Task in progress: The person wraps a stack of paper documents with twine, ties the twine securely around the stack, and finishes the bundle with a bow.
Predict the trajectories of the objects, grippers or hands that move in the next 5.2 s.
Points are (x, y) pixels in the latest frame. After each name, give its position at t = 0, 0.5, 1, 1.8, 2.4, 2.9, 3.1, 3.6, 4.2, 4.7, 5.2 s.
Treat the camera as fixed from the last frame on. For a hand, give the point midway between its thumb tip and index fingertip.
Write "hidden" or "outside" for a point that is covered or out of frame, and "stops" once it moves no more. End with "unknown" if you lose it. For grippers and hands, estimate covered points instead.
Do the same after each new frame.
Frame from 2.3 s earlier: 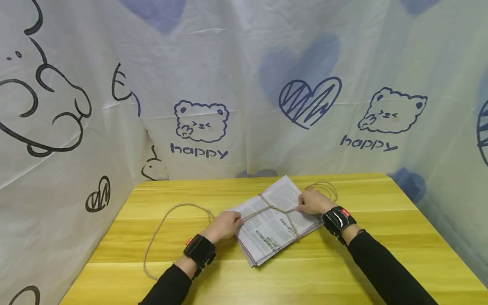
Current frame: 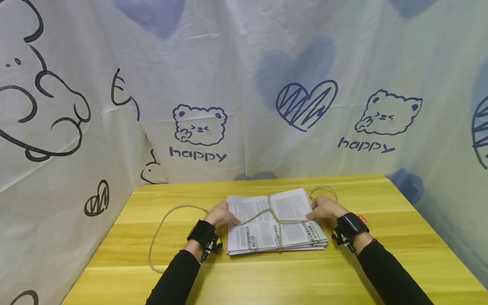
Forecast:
stack of folded newspapers: (275, 221) (275, 224) (276, 226) (272, 219) (270, 218) (272, 197) (275, 201) (276, 217) stops
brown twine: (274, 215) (273, 218) (275, 218) (276, 212) (276, 214) (278, 196) (279, 197) (274, 215) (276, 218) stops
left hand: (236, 215) (237, 217) (239, 216) (236, 203) (234, 201) (235, 190) (236, 194) (234, 218) (227, 220) (233, 210) (229, 213)
right hand: (305, 213) (304, 212) (304, 211) (299, 203) (297, 202) (302, 182) (309, 187) (315, 207) (313, 211) (307, 202) (315, 206)

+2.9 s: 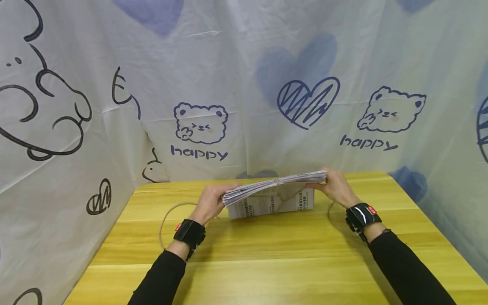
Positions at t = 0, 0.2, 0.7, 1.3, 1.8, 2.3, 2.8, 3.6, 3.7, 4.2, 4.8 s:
stack of folded newspapers: (274, 196) (276, 199) (277, 216) stops
brown twine: (280, 194) (281, 196) (276, 213) (277, 216) stops
left hand: (236, 189) (237, 193) (235, 217) (229, 218) (235, 208) (231, 212) (232, 211) (237, 201) (239, 198) (252, 189) (235, 166)
right hand: (303, 181) (310, 185) (317, 206) (315, 209) (309, 200) (317, 204) (325, 203) (311, 185) (306, 184) (292, 179) (321, 167)

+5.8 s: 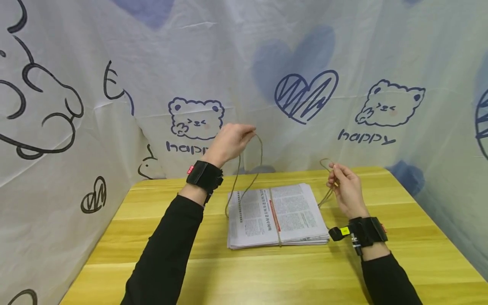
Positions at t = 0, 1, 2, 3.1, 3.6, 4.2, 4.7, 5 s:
brown twine: (274, 213) (276, 211) (280, 200) (280, 199) (274, 199) (273, 200) (274, 203) (274, 205)
left hand: (254, 133) (291, 138) (300, 171) (289, 150) (252, 139) (220, 141) (206, 155) (191, 155)
right hand: (326, 165) (330, 164) (318, 167) (305, 181) (306, 192) (314, 197) (340, 189) (336, 186)

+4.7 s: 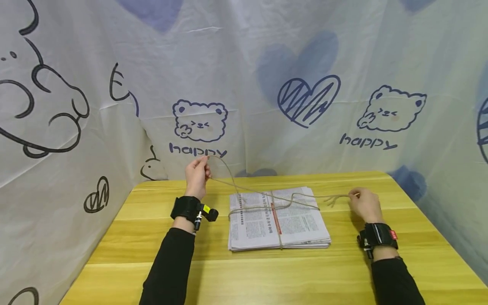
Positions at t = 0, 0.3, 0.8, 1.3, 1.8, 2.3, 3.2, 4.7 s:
left hand: (208, 157) (194, 157) (187, 165) (204, 156) (214, 163) (246, 164) (249, 198) (269, 203)
right hand: (341, 193) (337, 189) (305, 200) (307, 209) (311, 199) (328, 178) (295, 207) (285, 210)

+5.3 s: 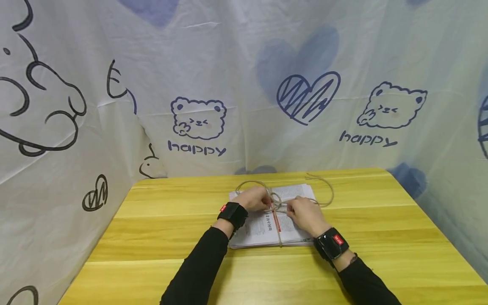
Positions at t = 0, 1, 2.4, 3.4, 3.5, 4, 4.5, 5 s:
brown twine: (277, 204) (271, 198) (272, 209) (271, 209) (271, 210) (272, 214) (276, 215) (279, 214)
left hand: (266, 204) (243, 177) (211, 188) (236, 197) (238, 196) (236, 203) (240, 206) (245, 199)
right hand: (285, 210) (326, 182) (327, 203) (321, 199) (320, 204) (303, 226) (312, 212) (315, 209)

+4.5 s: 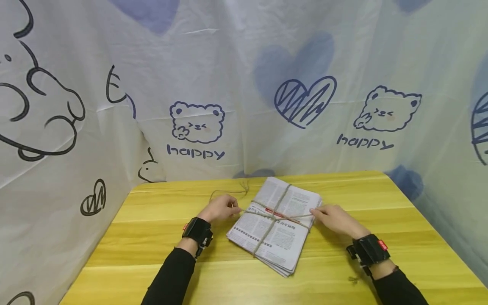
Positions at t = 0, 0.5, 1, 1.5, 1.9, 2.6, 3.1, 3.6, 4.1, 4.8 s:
left hand: (238, 209) (244, 202) (236, 219) (231, 216) (226, 206) (237, 180) (253, 178) (259, 176) (265, 171) (280, 176)
right hand: (310, 215) (314, 212) (314, 210) (313, 190) (314, 181) (315, 179) (292, 191) (286, 187) (283, 185) (277, 188)

